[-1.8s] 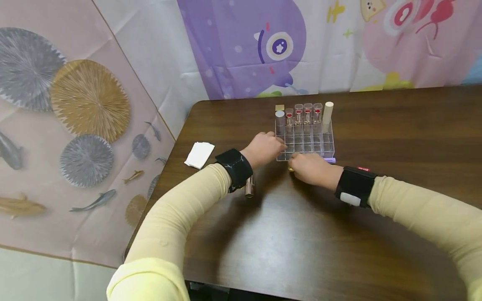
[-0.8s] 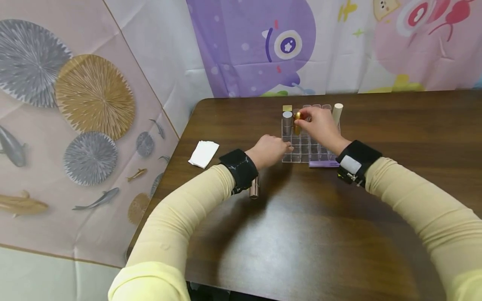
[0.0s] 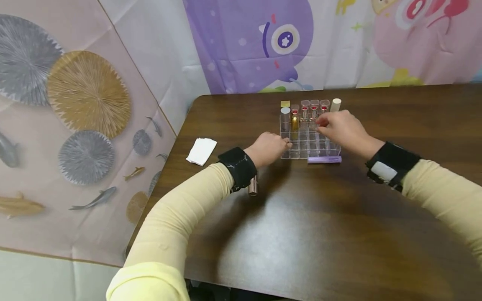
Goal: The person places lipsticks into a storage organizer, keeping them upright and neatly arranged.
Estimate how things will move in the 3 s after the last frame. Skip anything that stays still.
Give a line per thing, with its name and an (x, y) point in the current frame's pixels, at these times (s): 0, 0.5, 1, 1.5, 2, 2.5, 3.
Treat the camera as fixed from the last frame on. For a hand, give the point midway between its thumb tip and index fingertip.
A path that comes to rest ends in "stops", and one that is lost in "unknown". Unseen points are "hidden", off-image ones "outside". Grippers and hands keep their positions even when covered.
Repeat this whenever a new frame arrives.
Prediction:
lavender lipstick tube: (325, 160) (324, 161) (318, 170) (315, 169) (305, 124) stops
left hand: (280, 148) (281, 150) (300, 171) (293, 163) (294, 116) (301, 113) (295, 111)
right hand: (310, 129) (329, 164) (324, 172) (332, 162) (336, 161) (345, 162) (344, 163)

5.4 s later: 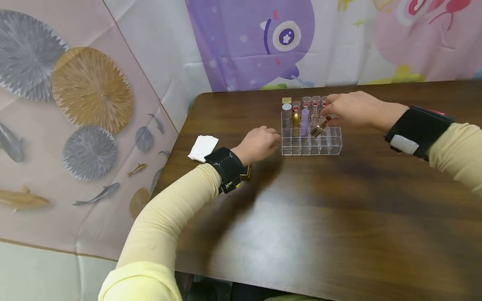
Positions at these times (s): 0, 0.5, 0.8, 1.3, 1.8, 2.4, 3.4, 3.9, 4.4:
rose-gold metallic lipstick: (320, 127) (315, 114) (315, 114) (314, 119) (313, 123) hidden hidden (316, 123) (316, 123)
black and gold square lipstick: (247, 171) (247, 171) (247, 171) (247, 171) (248, 165) (254, 166) (322, 137) (335, 118) (331, 116)
left hand: (273, 144) (277, 143) (274, 143) (265, 144) (247, 148) (251, 160) (295, 144) (285, 148) (282, 151)
right hand: (319, 127) (310, 112) (311, 111) (312, 116) (305, 115) (302, 129) (307, 121) (324, 111) (318, 114)

